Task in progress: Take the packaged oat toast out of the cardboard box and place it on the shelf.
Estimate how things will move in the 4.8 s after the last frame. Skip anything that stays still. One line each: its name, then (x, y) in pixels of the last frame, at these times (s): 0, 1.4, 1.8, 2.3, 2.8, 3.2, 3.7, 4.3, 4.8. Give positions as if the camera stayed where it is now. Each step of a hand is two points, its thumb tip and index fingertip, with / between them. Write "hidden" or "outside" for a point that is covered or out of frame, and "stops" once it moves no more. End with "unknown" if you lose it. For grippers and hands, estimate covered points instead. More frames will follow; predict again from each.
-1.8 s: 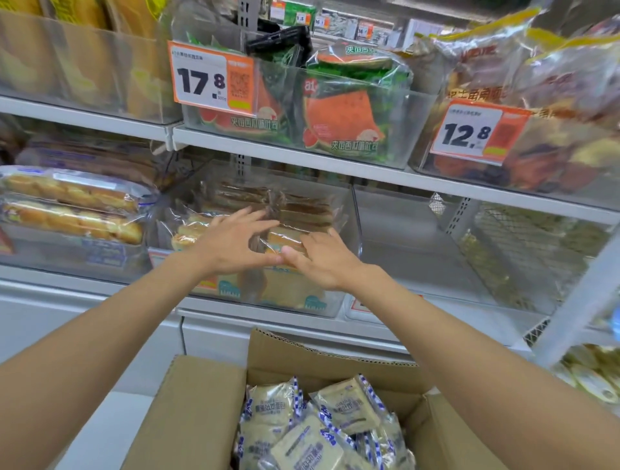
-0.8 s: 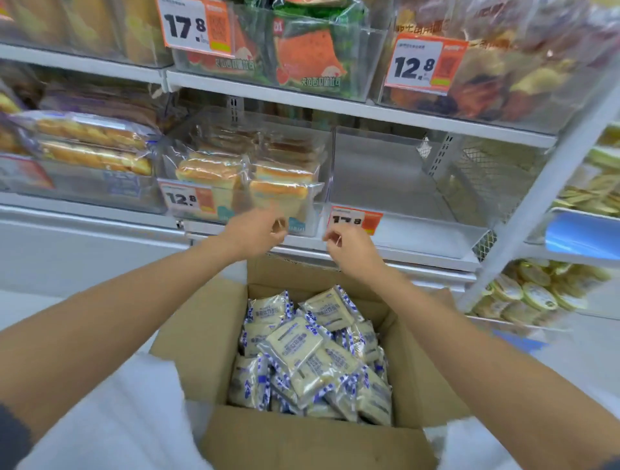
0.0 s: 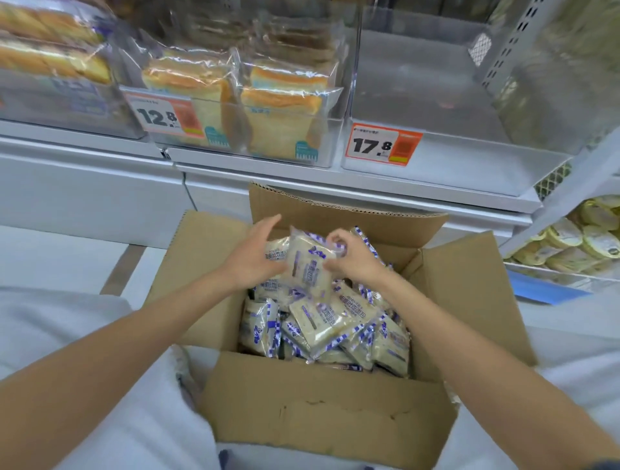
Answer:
oat toast packet with blue-white edges: (310, 264) (377, 175) (439, 79) (385, 80) (379, 79) (392, 68) stops
oat toast packet with blue-white edges: (345, 253) (345, 253) (345, 253) (345, 253) (345, 253) (345, 253) (342, 255) (302, 276) (291, 257)
oat toast packet with blue-white edges: (322, 321) (322, 321) (322, 321) (322, 321) (322, 321) (322, 321) (322, 321) (344, 312) (345, 263)
left hand: (290, 266)/(283, 217) (372, 165)/(351, 151) (371, 56)/(355, 38) (367, 51)/(369, 30) (369, 49)/(369, 29) (384, 77)/(368, 71) (278, 257)/(280, 254) (283, 285)/(275, 268) (276, 264)/(277, 251)
right hand: (324, 266)/(325, 247) (382, 189)/(389, 172) (447, 78)/(452, 80) (387, 86)/(426, 58) (373, 101)/(380, 42) (410, 96)/(412, 91) (358, 260)/(367, 251) (354, 288)/(360, 297) (358, 279)/(357, 255)

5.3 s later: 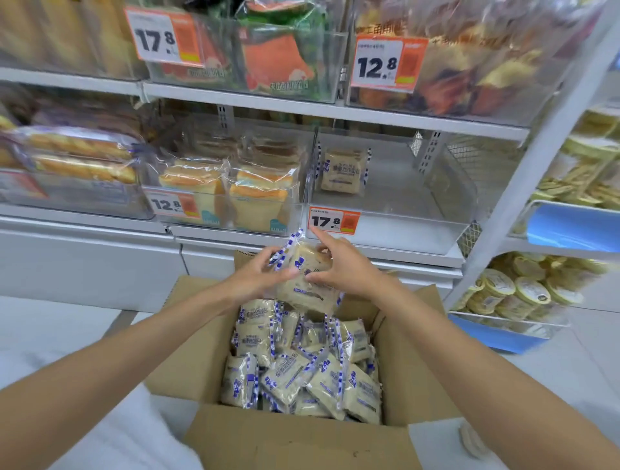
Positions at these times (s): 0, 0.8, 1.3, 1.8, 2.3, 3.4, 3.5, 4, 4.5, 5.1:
oat toast packet with blue-white edges: (288, 264) (348, 182) (348, 183) (339, 170) stops
oat toast packet with blue-white edges: (310, 278) (361, 173) (351, 193) (342, 185) stops
oat toast packet with blue-white edges: hidden hidden hidden hidden hidden hidden hidden (288, 320) (278, 313) (297, 203)
oat toast packet with blue-white edges: (361, 394) hidden hidden hidden hidden (358, 403) (355, 388) (333, 386) (317, 335) (318, 216)
left hand: (297, 270)/(292, 256) (322, 171)/(316, 151) (317, 177)/(319, 160) (316, 177)/(318, 160) (316, 177)/(319, 158) (275, 342)/(279, 336) (286, 341)/(289, 334) (285, 321)/(278, 318) (274, 313)/(273, 307) (308, 220)/(297, 203)
right hand: (302, 278)/(310, 227) (356, 169)/(368, 163) (339, 197)/(338, 165) (330, 194)/(337, 158) (332, 204)/(333, 158) (356, 397)/(356, 376) (356, 376)/(355, 368) (345, 365)/(346, 363) (330, 335)/(328, 331) (321, 227)/(329, 195)

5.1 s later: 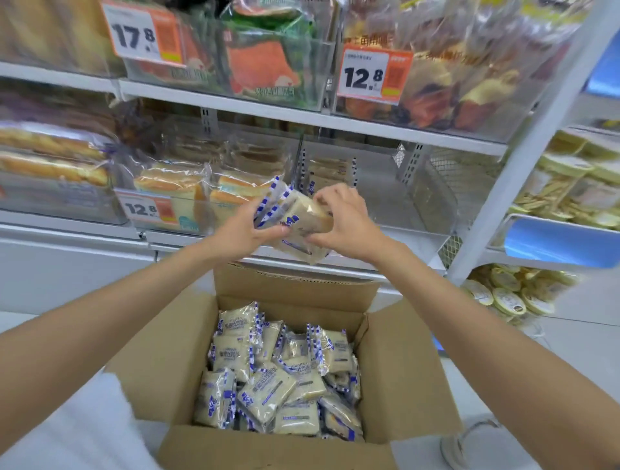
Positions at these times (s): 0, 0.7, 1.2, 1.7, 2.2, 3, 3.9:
oat toast packet with blue-white edges: (281, 211) (326, 191) (325, 189) stops
oat toast packet with blue-white edges: (302, 225) (325, 205) (324, 204) (326, 199) stops
oat toast packet with blue-white edges: (232, 355) (232, 355) (232, 355) (232, 355) (234, 357) (247, 342) (264, 306)
oat toast packet with blue-white edges: (331, 351) (331, 351) (331, 351) (331, 351) (331, 351) (320, 352) (286, 323)
left hand: (291, 229)/(281, 211) (298, 195)/(300, 173) (298, 196)/(300, 170) (275, 292)/(273, 287) (226, 343)/(225, 339) (248, 334)/(242, 332) (277, 294)/(271, 300)
right hand: (304, 237)/(314, 204) (328, 212)/(320, 177) (319, 218)/(321, 172) (318, 294)/(311, 292) (267, 379)/(280, 362) (313, 361)/(316, 348) (291, 315)/(293, 304)

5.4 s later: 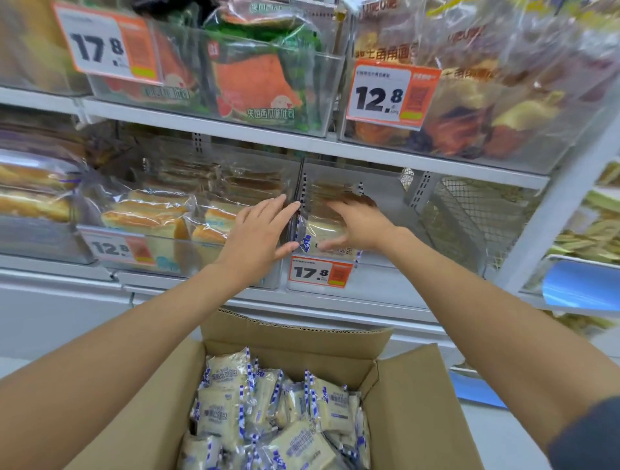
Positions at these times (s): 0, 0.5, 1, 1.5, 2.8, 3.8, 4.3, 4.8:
oat toast packet with blue-white edges: hidden (224, 427) (227, 404) (251, 402) (324, 220) (333, 232) (332, 229) (335, 239)
oat toast packet with blue-white edges: hidden hidden (288, 423) (311, 413) (338, 233) (331, 248) (330, 246) (334, 258)
left hand: (296, 244)/(295, 206) (257, 384)/(252, 379) (271, 393)/(257, 373) (246, 399)/(230, 390) (312, 225)/(301, 187) (316, 241)/(319, 227) (311, 238)/(318, 227) (292, 348)/(293, 347)
right hand: (316, 248)/(324, 203) (318, 402)/(307, 397) (291, 427)/(300, 421) (316, 441)/(311, 415) (342, 249)/(338, 212) (343, 252)/(345, 243) (335, 242)/(346, 240) (332, 341)/(326, 339)

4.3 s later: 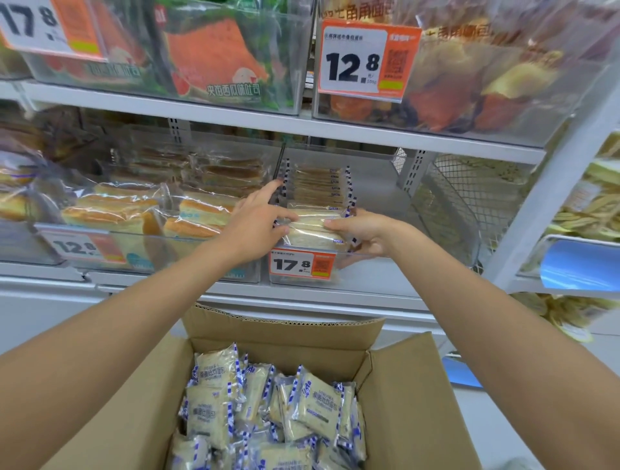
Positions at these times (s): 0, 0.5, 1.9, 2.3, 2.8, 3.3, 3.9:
oat toast packet with blue-white edges: (286, 459) (286, 459) (226, 403) (267, 335) (336, 217) (326, 226) (331, 233)
oat toast packet with blue-white edges: hidden hidden (275, 463) (318, 324) (423, 199) (406, 215) (392, 225)
left hand: (291, 227)/(300, 215) (275, 344)/(275, 343) (201, 414)/(211, 380) (275, 335)/(265, 299) (306, 212)/(314, 197) (293, 228)/(315, 178) (349, 270)/(337, 219)
right hand: (318, 230)/(331, 228) (318, 334)/(310, 333) outside/(284, 447) (327, 345)/(330, 324) (441, 215)/(451, 209) (420, 230)/(431, 221) (403, 243)/(412, 232)

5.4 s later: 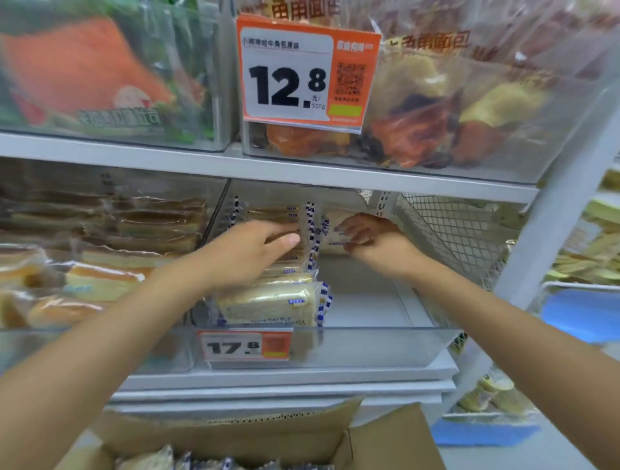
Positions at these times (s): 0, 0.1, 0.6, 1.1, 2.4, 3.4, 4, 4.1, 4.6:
oat toast packet with blue-white edges: (271, 303) (271, 303) (274, 297) (269, 316) (266, 307) (259, 298) (254, 304) (259, 308) (259, 308)
left hand: (301, 239)/(304, 226) (293, 260)/(309, 240) (307, 354)/(319, 292) (314, 394)/(316, 312) (247, 352)/(265, 300) (219, 282)/(228, 244) (228, 292)/(227, 258) (220, 278)/(220, 249) outside
right hand: (345, 246)/(341, 230) (340, 272)/(335, 260) (322, 294)/(329, 288) (315, 296)/(328, 286) (268, 324)/(265, 297) (235, 298)/(254, 254) (228, 278)/(249, 255) (263, 264)/(270, 252) outside

